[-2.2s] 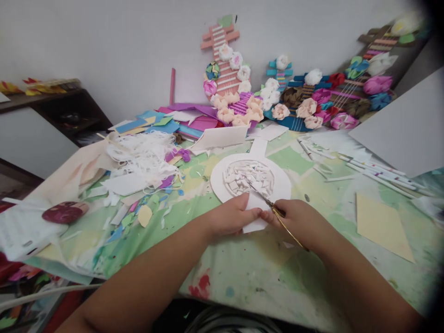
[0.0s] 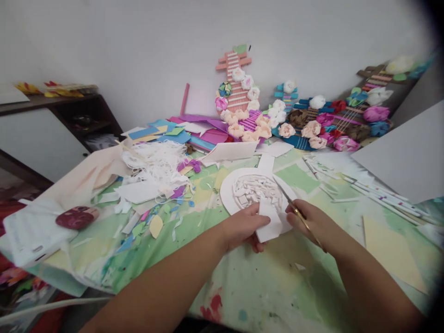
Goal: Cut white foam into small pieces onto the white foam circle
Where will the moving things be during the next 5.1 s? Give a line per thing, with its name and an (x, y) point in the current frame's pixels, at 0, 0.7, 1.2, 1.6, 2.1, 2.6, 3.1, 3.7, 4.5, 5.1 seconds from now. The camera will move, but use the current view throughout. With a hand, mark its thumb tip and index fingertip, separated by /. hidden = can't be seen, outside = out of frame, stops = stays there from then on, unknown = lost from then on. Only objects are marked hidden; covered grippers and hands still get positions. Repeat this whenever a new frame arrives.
gold-handled scissors: (294, 208) (292, 218) (288, 219) (281, 217) (289, 211) (289, 220) (283, 219) (279, 213) (283, 214) (288, 212)
small white foam sheet: (270, 221) (275, 221) (269, 219) (258, 216) (255, 211) (270, 220) (264, 218) (258, 215) (261, 217) (265, 218)
left hand: (271, 221)/(272, 216) (272, 220)/(268, 212) (271, 219)/(265, 209) (263, 214)/(260, 210) (253, 209)/(253, 207) (268, 219)/(266, 209) (265, 220)/(266, 213) (262, 219)/(262, 210) (262, 220)/(262, 213) (263, 221)/(263, 215)
right hand: (283, 214)/(289, 218) (287, 233)/(298, 234) (282, 229)/(298, 238) (276, 220)/(292, 237) (291, 210)/(295, 232) (282, 231)/(294, 235) (275, 228)/(291, 239) (274, 216)/(294, 231) (278, 219)/(298, 229) (284, 215)/(301, 228)

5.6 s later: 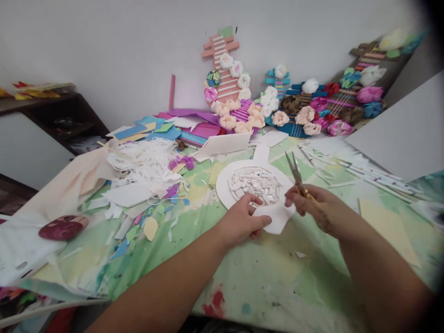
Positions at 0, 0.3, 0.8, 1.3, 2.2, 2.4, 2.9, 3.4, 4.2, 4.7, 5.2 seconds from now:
gold-handled scissors: (300, 187) (288, 191) (286, 174) (308, 168) (308, 193) (297, 200) (284, 211) (282, 213) (280, 215) (276, 215) (276, 214)
small white foam sheet: (275, 217) (268, 220) (236, 187) (235, 186) (268, 213) (265, 207) (264, 211) (261, 206) (251, 202) stops
left hand: (272, 220)/(265, 205) (271, 216)/(262, 200) (239, 183)/(233, 181) (237, 182)/(233, 180) (273, 214)/(271, 201) (267, 207)/(267, 199) (262, 203)/(261, 202) (260, 202)/(260, 201) (252, 195)/(249, 196) stops
right hand: (289, 198)/(290, 203) (280, 208)/(279, 208) (283, 184)/(285, 184) (287, 175)/(290, 172) (288, 211)/(287, 205) (285, 212)/(291, 214) (279, 224)/(294, 228) (276, 222)/(293, 230) (278, 225)/(295, 232) (280, 224)/(291, 232) (271, 225)/(287, 232)

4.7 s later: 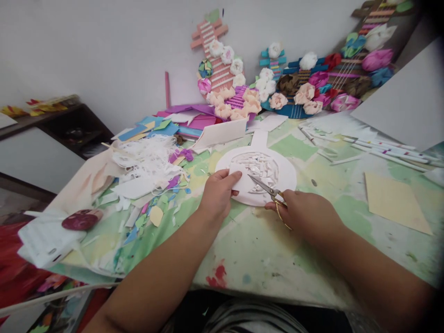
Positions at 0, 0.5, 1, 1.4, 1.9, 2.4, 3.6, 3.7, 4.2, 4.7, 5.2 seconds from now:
small white foam sheet: (243, 180) (244, 178) (245, 177) (248, 181) (254, 187) (255, 187) (244, 173) (244, 173) (247, 174) (246, 176) (248, 178)
left hand: (241, 172)/(241, 175) (243, 173)/(243, 174) (245, 172)/(246, 173) (250, 176)/(251, 177) (256, 183)/(257, 187) (258, 184)/(261, 184) (245, 174)/(250, 170) (246, 174)/(250, 170) (249, 177)/(251, 171) (253, 179)/(253, 181) (258, 183)/(254, 189)
right hand: (278, 203)/(290, 209) (268, 204)/(285, 210) (271, 205)/(288, 214) (271, 204)/(287, 211) (267, 208)/(283, 210) (264, 213)/(281, 211) (266, 209)/(284, 219) (266, 210)/(285, 218) (268, 210)/(284, 219) stops

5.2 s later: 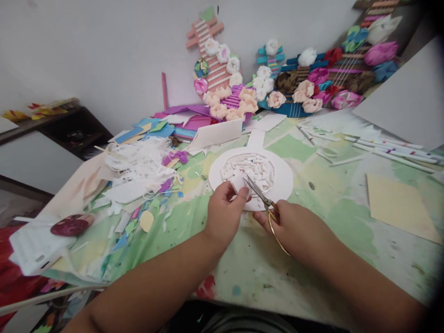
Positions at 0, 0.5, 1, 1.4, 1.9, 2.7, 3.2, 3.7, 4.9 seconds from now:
small white foam sheet: (239, 183) (237, 184) (238, 184) (236, 183) (236, 185) (241, 193) (233, 185) stops
left hand: (248, 188)/(245, 194) (246, 188)/(242, 195) (242, 185)/(240, 188) (241, 182)/(241, 183) (239, 184)/(241, 182) (238, 187)/(240, 190) (233, 183)/(236, 181) (232, 184)/(234, 187) (234, 185)/(234, 186)
right hand: (261, 213)/(276, 224) (262, 214)/(281, 219) (267, 207)/(288, 214) (265, 207)/(285, 210) (267, 208)/(288, 212) (263, 210)/(279, 213) (262, 211)/(279, 216) (264, 214)/(279, 221) (259, 215)/(278, 225)

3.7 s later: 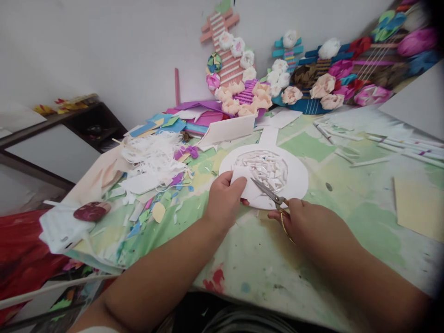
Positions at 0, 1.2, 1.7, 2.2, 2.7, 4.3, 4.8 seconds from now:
gold-handled scissors: (278, 202) (279, 205) (283, 205) (282, 205) (279, 206) (349, 167) (293, 196)
left hand: (245, 181)/(246, 184) (247, 181)/(247, 183) (246, 176)/(248, 176) (245, 176)/(247, 177) (244, 175)/(246, 172) (243, 172)/(247, 164) (244, 172)/(244, 164)
right hand: (277, 212)/(293, 221) (271, 213)/(291, 225) (275, 209)/(290, 227) (271, 211)/(290, 225) (268, 214)/(285, 229) (340, 170)/(333, 180) (281, 202)/(293, 207)

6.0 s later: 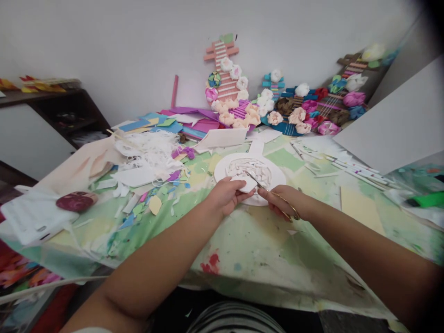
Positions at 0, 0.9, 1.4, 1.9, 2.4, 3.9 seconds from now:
right hand: (257, 190)/(275, 212) (264, 190)/(275, 207) (264, 203)/(276, 212) (261, 198)/(274, 214) (259, 202)/(273, 217) (254, 193)/(273, 207)

